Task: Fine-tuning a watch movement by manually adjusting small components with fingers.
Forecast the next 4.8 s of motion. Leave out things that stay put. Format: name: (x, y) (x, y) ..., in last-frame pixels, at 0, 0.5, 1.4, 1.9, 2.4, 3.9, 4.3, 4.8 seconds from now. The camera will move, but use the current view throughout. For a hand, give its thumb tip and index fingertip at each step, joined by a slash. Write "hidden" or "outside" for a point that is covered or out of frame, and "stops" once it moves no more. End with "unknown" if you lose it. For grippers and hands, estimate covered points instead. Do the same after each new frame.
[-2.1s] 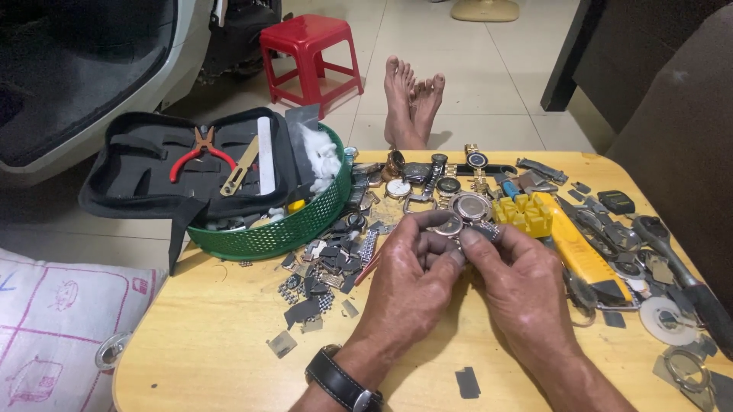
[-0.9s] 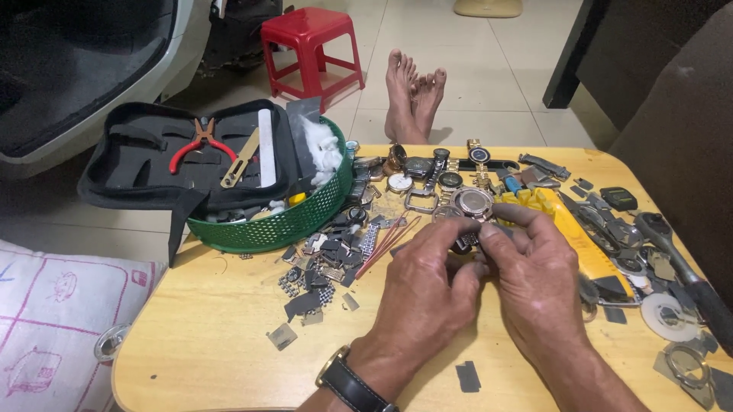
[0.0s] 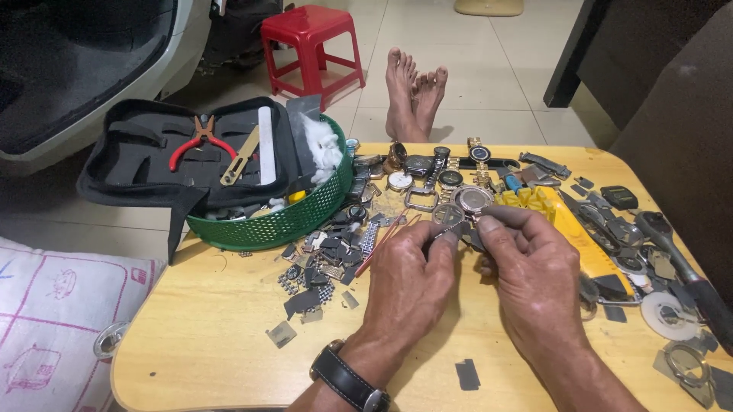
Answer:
silver watch with metal link bracelet: (451, 231) (455, 235) (472, 241) (461, 238) (468, 240) (466, 242) (467, 242) (474, 233)
left hand: (448, 243)/(458, 244) (451, 245)/(469, 233) (465, 252)/(484, 244) (459, 248)/(478, 240) (466, 251)/(479, 241) (462, 257)/(475, 245) stops
right hand: (485, 231)/(488, 212) (467, 231)/(480, 230) (493, 222)/(490, 224) (467, 225)/(463, 225) (479, 222)/(473, 232) (480, 232)/(478, 230) (478, 233)/(475, 234) (471, 244)/(473, 228)

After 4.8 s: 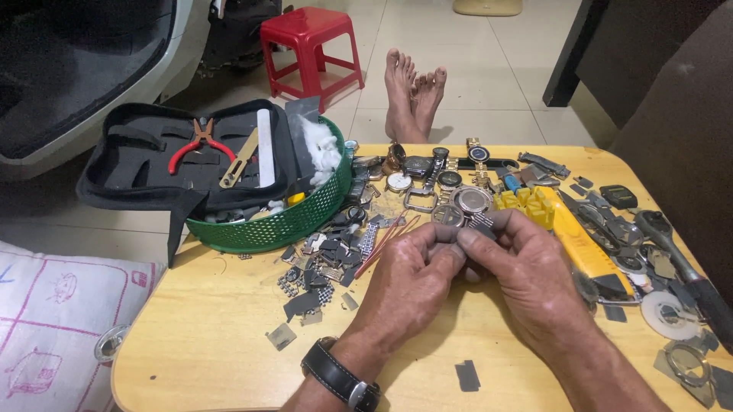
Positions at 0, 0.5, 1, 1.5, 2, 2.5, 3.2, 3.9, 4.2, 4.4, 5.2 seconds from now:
silver watch with metal link bracelet: (472, 232) (464, 241) (462, 239) (474, 230) (465, 240) (477, 231) (461, 239) (472, 237) (454, 231) (440, 231) (455, 230)
small dark sandpaper piece: hidden (489, 225) (491, 227) (492, 228) (494, 229) (486, 231) (476, 233) (474, 237) (474, 239) (469, 230) (466, 237)
left hand: (459, 255)/(474, 246) (456, 253)/(472, 238) (455, 253)/(468, 238) (457, 252)/(471, 243) (456, 251)/(471, 240) (458, 257)/(472, 240) (474, 257)/(471, 216) (465, 251)/(472, 247) (445, 240)/(458, 239) (440, 230)/(448, 234) (447, 240)/(463, 231)
right hand: (469, 243)/(471, 227) (476, 233)/(467, 231) (473, 238)/(468, 226) (468, 241)/(471, 229) (477, 234)/(471, 232) (470, 242)/(472, 234) (483, 226)/(475, 238) (492, 222)/(483, 217) (485, 229)/(477, 217) (486, 229)/(488, 216) (483, 233)/(477, 222)

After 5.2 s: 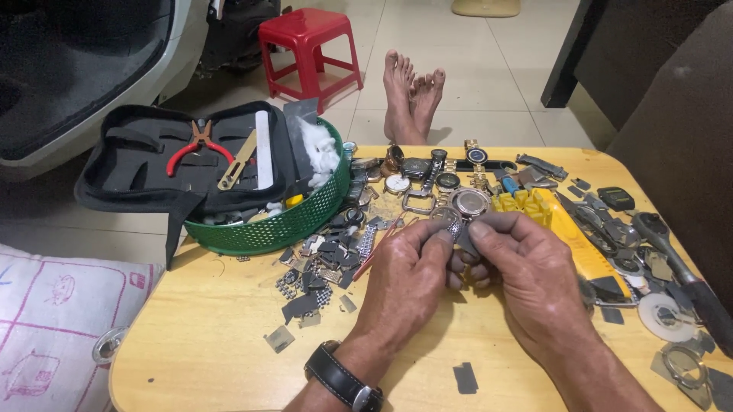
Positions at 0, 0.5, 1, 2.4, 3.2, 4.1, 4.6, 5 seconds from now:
silver watch with metal link bracelet: (454, 231) (454, 243) (469, 245) (476, 245) (459, 245) (463, 242) (465, 245) (459, 243)
small dark sandpaper piece: (465, 238) (465, 256) (476, 240) (484, 237) hidden (473, 245) (478, 241) (482, 238)
left hand: (446, 242)/(462, 232) (446, 254)/(478, 236) (469, 258)/(484, 246) (466, 255)/(479, 259) (456, 257)/(477, 243) (460, 266)/(452, 202) (457, 265)/(450, 198) (449, 257)/(452, 212)
right hand: (482, 234)/(476, 223) (471, 236)/(465, 222) (485, 229)/(476, 222) (495, 223)/(508, 202) (466, 233)/(473, 227) (479, 228)/(492, 219) (490, 228)/(514, 204) (478, 236)/(498, 207)

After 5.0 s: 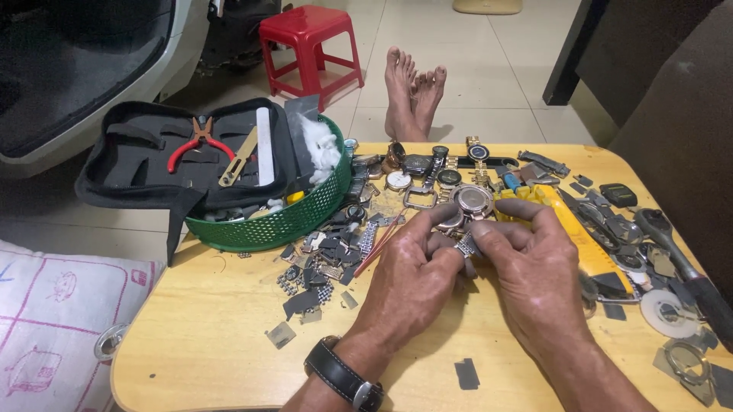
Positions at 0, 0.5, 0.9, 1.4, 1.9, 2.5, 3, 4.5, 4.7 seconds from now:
left hand: (451, 254)/(454, 208) (486, 262)/(476, 240) (455, 242)/(466, 245) (459, 246)/(468, 237) (448, 238)/(462, 246) (445, 239)/(457, 229) (458, 248)/(460, 232) (436, 235)/(431, 209) (443, 241)/(443, 211)
right hand: (480, 233)/(501, 204) (501, 217)/(511, 211) (501, 224)/(504, 206) (477, 235)/(476, 221) (470, 238)/(475, 202) (478, 238)/(482, 216) (484, 228)/(487, 212) (469, 258)/(466, 225) (471, 244)/(470, 226)

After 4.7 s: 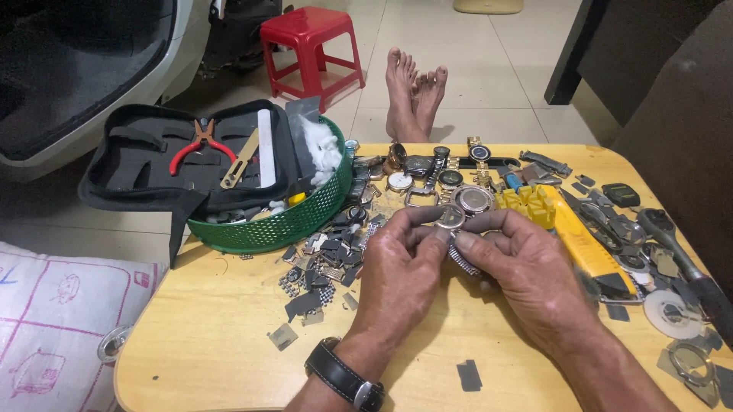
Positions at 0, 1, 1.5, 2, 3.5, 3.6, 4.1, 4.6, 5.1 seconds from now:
small dark sandpaper piece: hidden hidden hidden hidden (478, 242) (462, 248) (462, 251) (470, 248) (471, 245)
left hand: (442, 241)/(442, 211) (441, 243)/(444, 218) (446, 243)/(450, 221) (457, 250)/(462, 240) (442, 239)/(446, 221) (448, 245)/(456, 225) (450, 252)/(457, 211) (444, 251)/(438, 199) (454, 258)/(438, 197)
right hand: (470, 244)/(469, 226) (453, 267)/(451, 238) (470, 245)/(467, 224) (477, 239)/(484, 216) (494, 229)/(488, 213) (476, 239)/(476, 220) (475, 243)/(475, 206) (482, 239)/(484, 205) (477, 240)/(481, 214)

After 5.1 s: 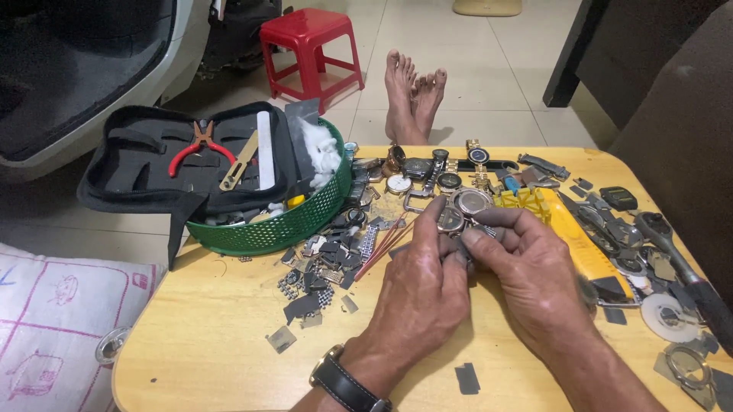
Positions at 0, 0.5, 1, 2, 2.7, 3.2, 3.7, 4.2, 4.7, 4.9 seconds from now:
silver watch with metal link bracelet: (457, 231) (458, 233) (458, 236) (462, 241) (469, 230) (465, 232) (458, 242) (458, 246) (454, 245) (461, 235)
left hand: (452, 258)/(437, 197) (452, 259)/(445, 197) (442, 253)/(431, 196) (461, 251)/(466, 246) (463, 257)/(469, 247) (457, 260)/(469, 248) (459, 255)/(476, 235) (454, 254)/(470, 240) stops
right hand: (476, 240)/(479, 214) (483, 235)/(485, 213) (486, 235)/(492, 205) (489, 228)/(486, 215) (475, 243)/(474, 205) (474, 243)/(476, 207) (478, 239)/(472, 226) (484, 233)/(478, 230) (478, 237)/(465, 234) (478, 241)/(468, 230)

